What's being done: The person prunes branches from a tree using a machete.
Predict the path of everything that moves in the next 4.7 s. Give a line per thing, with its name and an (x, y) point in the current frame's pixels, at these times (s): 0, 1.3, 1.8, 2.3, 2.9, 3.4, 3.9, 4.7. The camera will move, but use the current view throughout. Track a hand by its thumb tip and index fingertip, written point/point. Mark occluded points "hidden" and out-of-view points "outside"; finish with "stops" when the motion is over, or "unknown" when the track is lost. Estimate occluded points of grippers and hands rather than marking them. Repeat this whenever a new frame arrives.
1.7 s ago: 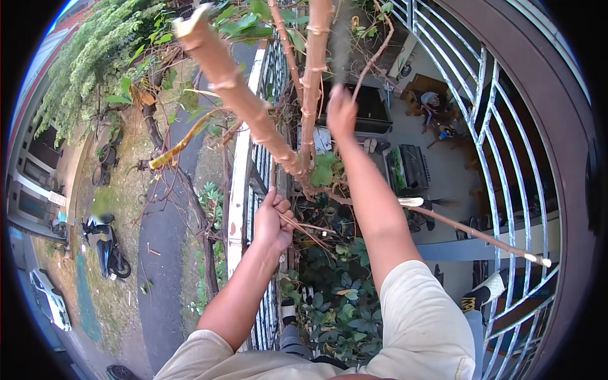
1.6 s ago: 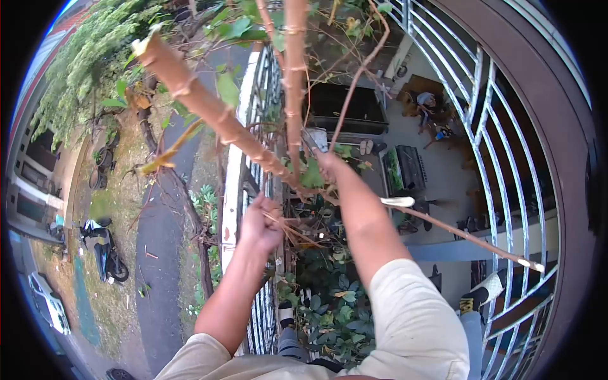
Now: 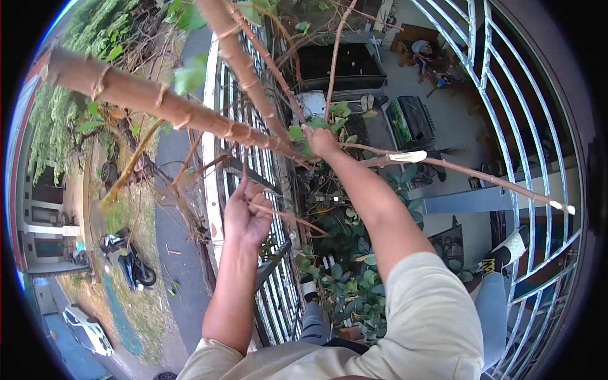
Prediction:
machete with wooden handle: (302, 122) hidden hidden (330, 154) (383, 238) (470, 290) (437, 321) (469, 308)
bunch of thin twigs: (271, 211) (211, 182) (224, 183) (223, 179) (178, 146) hidden hidden hidden
left hand: (242, 178)/(241, 191) (266, 166)/(262, 164) (267, 159)/(265, 154) (269, 153)/(267, 152) (226, 147)/(226, 146) unknown
right hand: (299, 123)/(303, 124) (335, 25)/(326, 43) (291, 91)/(293, 96) (329, 150)/(330, 153) (416, 267)/(408, 291) (475, 324)/(444, 341) (452, 343)/(426, 357) (464, 332)/(436, 347)

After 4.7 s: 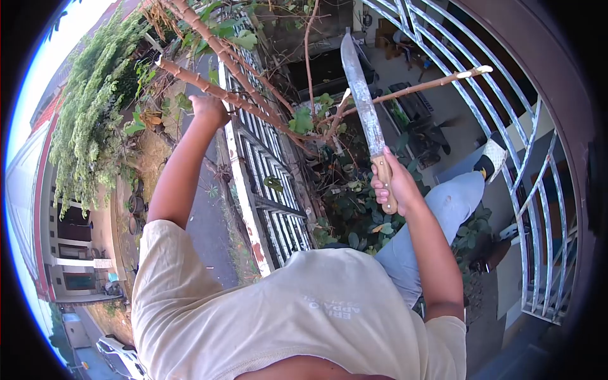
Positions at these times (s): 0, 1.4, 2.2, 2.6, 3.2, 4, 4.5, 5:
machete with wooden handle: (368, 119) (183, 113) (214, 116) (224, 118) (239, 128) (160, 104) (277, 121) (318, 133)
yellowish twig: hidden (209, 133) (207, 137) (207, 139) (205, 137) (205, 139) (196, 140) (206, 145)
left hand: (229, 114)/(215, 104) (220, 147)/(217, 147) (215, 145)/(214, 153) (215, 145)/(214, 154) (214, 144)/(214, 153) (209, 150)/(209, 153) (197, 144)/(198, 148) (208, 156)/(211, 159)
right hand: (387, 147)/(377, 172) (222, 138)/(234, 139) (238, 122)/(253, 126) (237, 130)/(249, 133) (245, 137)/(259, 136) (185, 115)/(206, 119) (308, 150)/(321, 164) (351, 183)/(351, 199)

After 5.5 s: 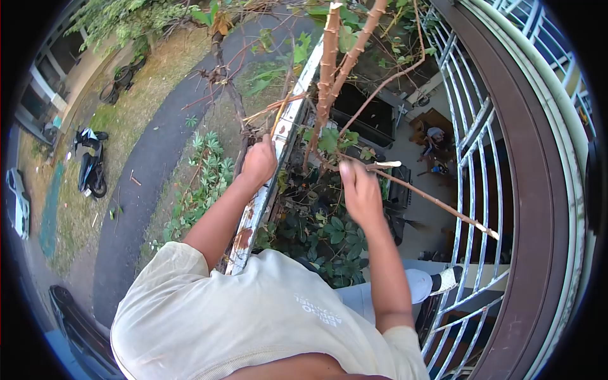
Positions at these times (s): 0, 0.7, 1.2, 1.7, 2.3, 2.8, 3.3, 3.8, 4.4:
machete with wooden handle: (342, 155) (340, 83) (403, 194) (396, 189) (315, 131) (356, 188) (402, 209) (389, 217) (399, 235)
yellowish twig: (278, 114) (273, 141) hidden hidden hidden hidden hidden hidden hidden
short brown twig: (288, 100) (288, 100) (292, 109) (288, 104) (247, 96) hidden hidden hidden hidden
left hand: (273, 143)/(268, 145) (262, 151)/(262, 149) (297, 102)/(283, 88) (292, 106)/(283, 111) (246, 102)/(239, 109) (310, 94)/(306, 80) (292, 89)/(288, 85) (326, 232)/(343, 193) (440, 326)/(447, 327)
right hand: (344, 168)/(348, 170) (360, 135)/(363, 146) (391, 246)/(377, 255) (387, 239)/(373, 248) (320, 151)/(321, 161) (357, 249)/(348, 260) (382, 261)/(364, 267) (378, 259)/(359, 266) (386, 268)/(366, 273)

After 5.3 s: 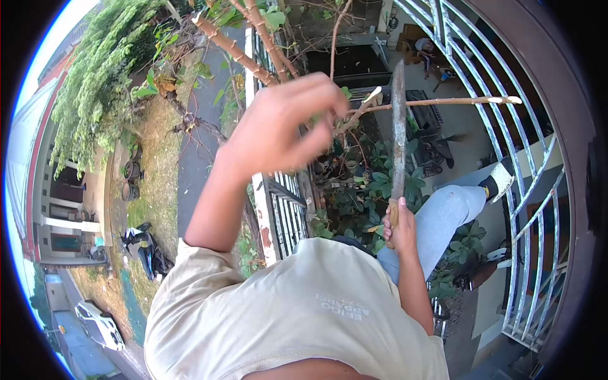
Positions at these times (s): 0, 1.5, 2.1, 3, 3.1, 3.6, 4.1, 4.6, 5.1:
machete with wooden handle: (398, 147) (323, 174) (332, 172) (320, 178) (318, 181) (329, 155) (321, 173) (351, 160) (352, 147)
thick knobby branch: (237, 54) (286, 150) (273, 174) (281, 161) (276, 163) (280, 167) (275, 175) (287, 189) (260, 218)
left hand: (322, 124)/(327, 114) (285, 156)/(276, 154) (273, 196)/(254, 183) (265, 170)/(256, 168) (263, 175)/(252, 173) (271, 181)/(257, 182) (264, 193)/(255, 191) (264, 215)/(248, 209) (218, 270)/(208, 271)
right hand: (404, 198)/(389, 213) (326, 179)/(329, 180) (342, 179)/(339, 194) (321, 187)/(324, 185) (312, 198)/(316, 194) (335, 169)/(330, 183) (320, 188)/(323, 197) (352, 187)/(348, 199) (352, 182)/(342, 197)

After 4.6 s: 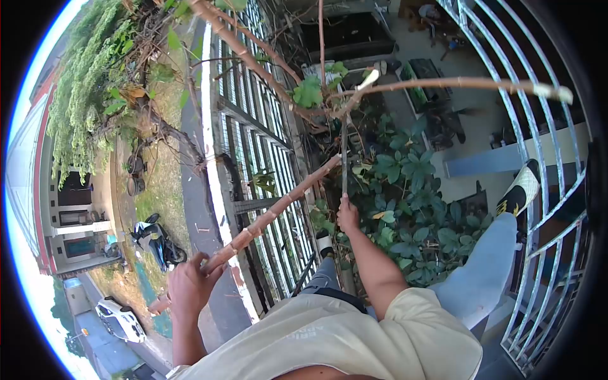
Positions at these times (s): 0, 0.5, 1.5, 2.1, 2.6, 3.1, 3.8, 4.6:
machete with wooden handle: (344, 161) (336, 164) (211, 200) (126, 209) (191, 211) (155, 198) (204, 204) (49, 253)
thick knobby branch: (249, 233) (228, 260) (206, 258) (210, 239) (205, 253) (201, 257) (212, 254) (207, 266)
left hand: (222, 270)/(206, 263) (194, 313)/(186, 311) (196, 314)/(196, 317) (215, 310)/(216, 315) (208, 313)/(210, 318) (205, 316)/(206, 315) (208, 310)/(216, 316) (205, 310)/(213, 326)
right hand: (345, 194)/(341, 209) (336, 210)/(324, 227) (257, 243)/(279, 250) (170, 255)/(200, 265) (235, 241)/(260, 249) (210, 253)/(234, 266) (250, 241)/(273, 248) (96, 302)/(134, 289)

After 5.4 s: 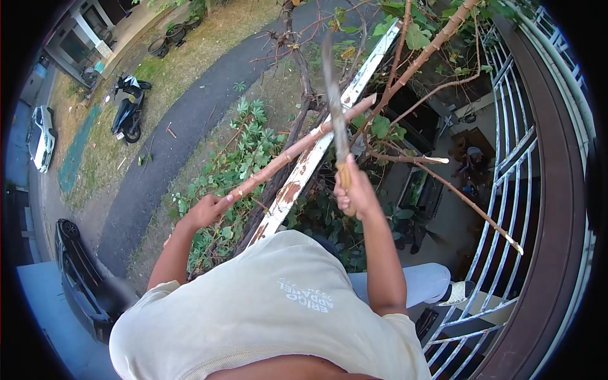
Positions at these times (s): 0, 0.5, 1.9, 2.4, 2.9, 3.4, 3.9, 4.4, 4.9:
machete with wooden handle: (337, 123) (320, 145) (334, 154) (361, 151) (385, 157) (385, 164) (420, 210) (405, 216) (386, 212)
thick knobby branch: (275, 165) (276, 165) (380, 84) (385, 103) (180, 113) (193, 132) hidden hidden hidden
left hand: (232, 197)/(223, 212) (224, 197)/(210, 217) (368, 119)/(350, 105) (367, 116)/(363, 106) (195, 103)/(192, 121) (200, 108)/(185, 104) (344, 155)/(337, 127) (340, 152)/(344, 128) (331, 153)/(332, 121)
right hand: (353, 155)/(340, 183) (328, 169)/(331, 185) (339, 158)/(325, 173) (354, 173)/(340, 189) (376, 186)/(359, 197) (379, 206)/(365, 220) (397, 229)/(388, 238) (387, 228)/(379, 235) (370, 228)/(362, 238)

